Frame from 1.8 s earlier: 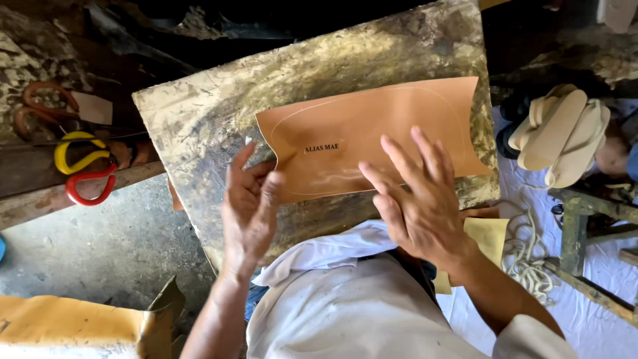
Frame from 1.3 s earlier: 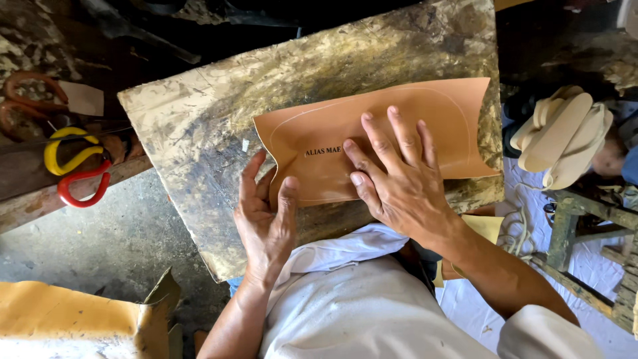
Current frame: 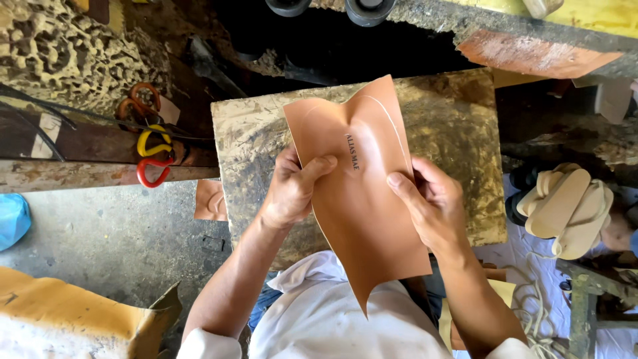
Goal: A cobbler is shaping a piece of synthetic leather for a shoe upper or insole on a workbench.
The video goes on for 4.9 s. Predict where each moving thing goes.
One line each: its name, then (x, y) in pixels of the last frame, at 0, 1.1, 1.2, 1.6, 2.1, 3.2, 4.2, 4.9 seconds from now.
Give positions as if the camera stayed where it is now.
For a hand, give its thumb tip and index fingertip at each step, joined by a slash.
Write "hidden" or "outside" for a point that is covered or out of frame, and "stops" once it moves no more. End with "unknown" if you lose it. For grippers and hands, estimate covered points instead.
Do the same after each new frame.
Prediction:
tan leather piece on black sole: (361, 189) (356, 214) (355, 210) (359, 214) (357, 207) (353, 206) (371, 197) (383, 191)
left hand: (339, 161)/(332, 146) (335, 159)/(343, 132) (333, 160)/(343, 132) (341, 164)/(356, 141) (335, 158)/(345, 151) (315, 129)/(340, 123) (305, 183)/(286, 143) (328, 211)/(332, 203)
right hand: (395, 182)/(397, 169) (352, 154)/(351, 150) (352, 162)/(351, 164) (367, 166)/(361, 157) (377, 179)/(364, 168) (363, 170)/(350, 152) (341, 176)/(331, 150) (348, 215)/(348, 206)

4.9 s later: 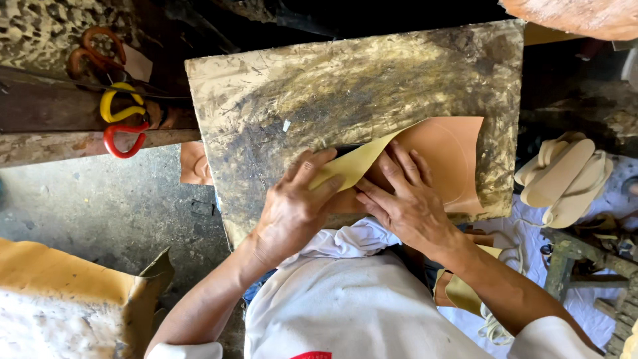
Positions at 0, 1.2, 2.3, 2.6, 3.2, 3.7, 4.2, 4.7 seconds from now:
tan leather piece on black sole: (399, 168) (382, 171) (388, 166) (386, 158) (323, 163) (305, 160) (299, 171) (301, 170)
left hand: (336, 190)/(342, 182) (313, 165)/(325, 152) (299, 213)/(303, 198) (339, 215)/(333, 179) (215, 207)/(207, 168) (374, 231)/(360, 192) (375, 223)/(365, 196) (379, 227)/(368, 193)
right hand: (357, 194)/(357, 183) (370, 169)/(347, 159) (363, 165)/(350, 144) (400, 124)/(409, 120) (400, 261)/(386, 251) (386, 162)/(385, 159) (362, 177)/(363, 173) (373, 174)/(369, 165)

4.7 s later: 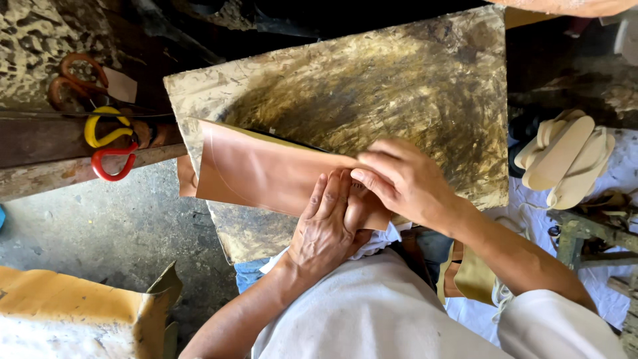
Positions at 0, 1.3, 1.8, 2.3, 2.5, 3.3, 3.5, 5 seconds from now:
tan leather piece on black sole: (289, 176) (332, 138) (355, 140) (345, 124) (344, 124) (343, 118) (348, 139) (334, 194)
left hand: (372, 227)/(357, 194) (299, 125)/(278, 146) (339, 286)/(345, 290) (328, 241)/(314, 213) (299, 219)/(302, 193) (299, 184)/(307, 201) (305, 196)/(308, 205) (333, 186)/(318, 121)
right hand: (359, 175)/(354, 165) (438, 226)/(432, 168) (479, 142)/(475, 109) (377, 186)/(394, 138) (383, 190)/(362, 165) (356, 184)/(341, 162) (375, 181)/(395, 140) (354, 180)/(365, 171)

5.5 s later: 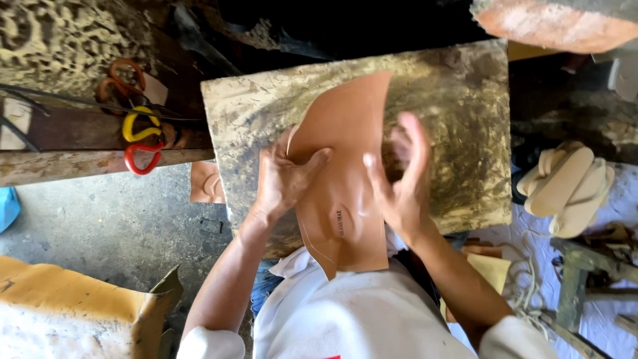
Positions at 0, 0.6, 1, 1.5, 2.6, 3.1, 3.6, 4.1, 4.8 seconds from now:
tan leather piece on black sole: (341, 175) (330, 174) (344, 179) (339, 181) (322, 186) (329, 191) (318, 173) (333, 188) (332, 189)
left hand: (336, 154)/(326, 135) (301, 135)/(298, 165) (298, 172)/(276, 154) (382, 238)/(350, 181) (366, 242)/(340, 187) (365, 236)/(332, 179) (371, 227)/(330, 172) (377, 251)/(345, 204) (364, 257)/(338, 223)
right hand: (367, 161)/(400, 128) (334, 184)/(327, 158) (391, 178)/(386, 164) (340, 155)/(351, 158) (344, 178)/(340, 172) (336, 217)/(337, 176) (362, 181)/(356, 152) (373, 194)/(359, 168) (353, 210)/(351, 188)

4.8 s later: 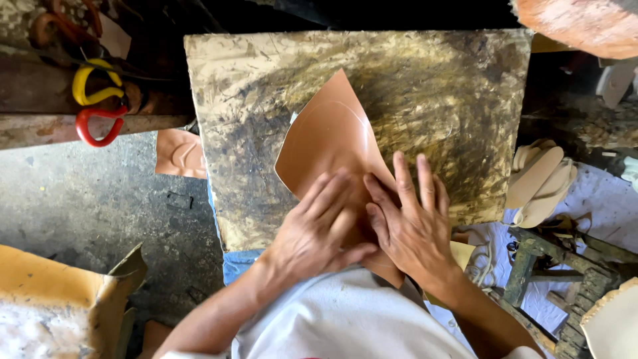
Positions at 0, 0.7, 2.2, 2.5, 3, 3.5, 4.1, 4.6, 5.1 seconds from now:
tan leather piece on black sole: (341, 175) (444, 173) (379, 169) (383, 171) (388, 171) (381, 137) (313, 163) (318, 168) (331, 165)
white cloth rag: (354, 250) (354, 250) (354, 250) (354, 250) (354, 250) (354, 250) (398, 257) (410, 147) outside
left hand: (376, 254)/(350, 214) (340, 146)/(355, 84) (404, 236)/(390, 205) (407, 230)/(392, 203) (410, 223)/(399, 189) (363, 126)/(353, 117) (291, 172)/(272, 174) (297, 179)/(282, 184) (310, 167)/(298, 170)
right hand: (371, 204)/(368, 178) (408, 247)/(392, 218) (388, 170)/(375, 147) (394, 170)/(380, 149) (434, 188)/(424, 164) (421, 255)/(436, 235) (432, 244)/(429, 245) (420, 161)/(423, 153) unknown

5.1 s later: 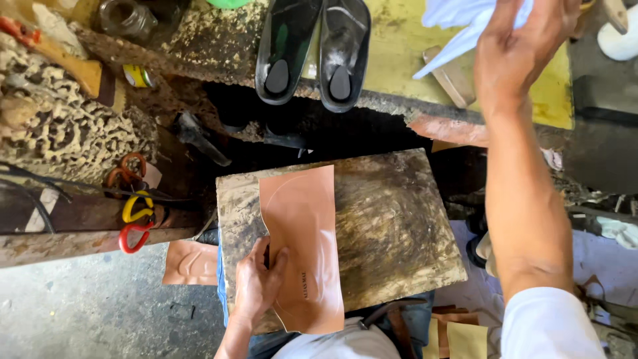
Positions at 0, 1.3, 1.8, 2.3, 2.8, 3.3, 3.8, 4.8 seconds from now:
tan leather piece on black sole: (301, 247) (349, 259) (346, 262) (349, 254) (350, 251) (347, 250) (341, 246) (340, 226)
white cloth rag: (464, 22) (425, 85) (425, 85) (425, 85) hidden hidden hidden hidden
left hand: (284, 250)/(276, 254) (312, 217)/(333, 194) (324, 217)/(328, 201) (325, 214)/(323, 190) (319, 214)/(322, 208) (320, 220)/(323, 217) (284, 211)/(302, 200) (304, 280)/(306, 264)
right hand: outside (355, 228)/(351, 215) (350, 222)/(362, 203) (342, 220)/(342, 200) (340, 227)/(343, 206) (326, 234)/(329, 214) (326, 234)/(320, 218) (434, 253)/(412, 246)

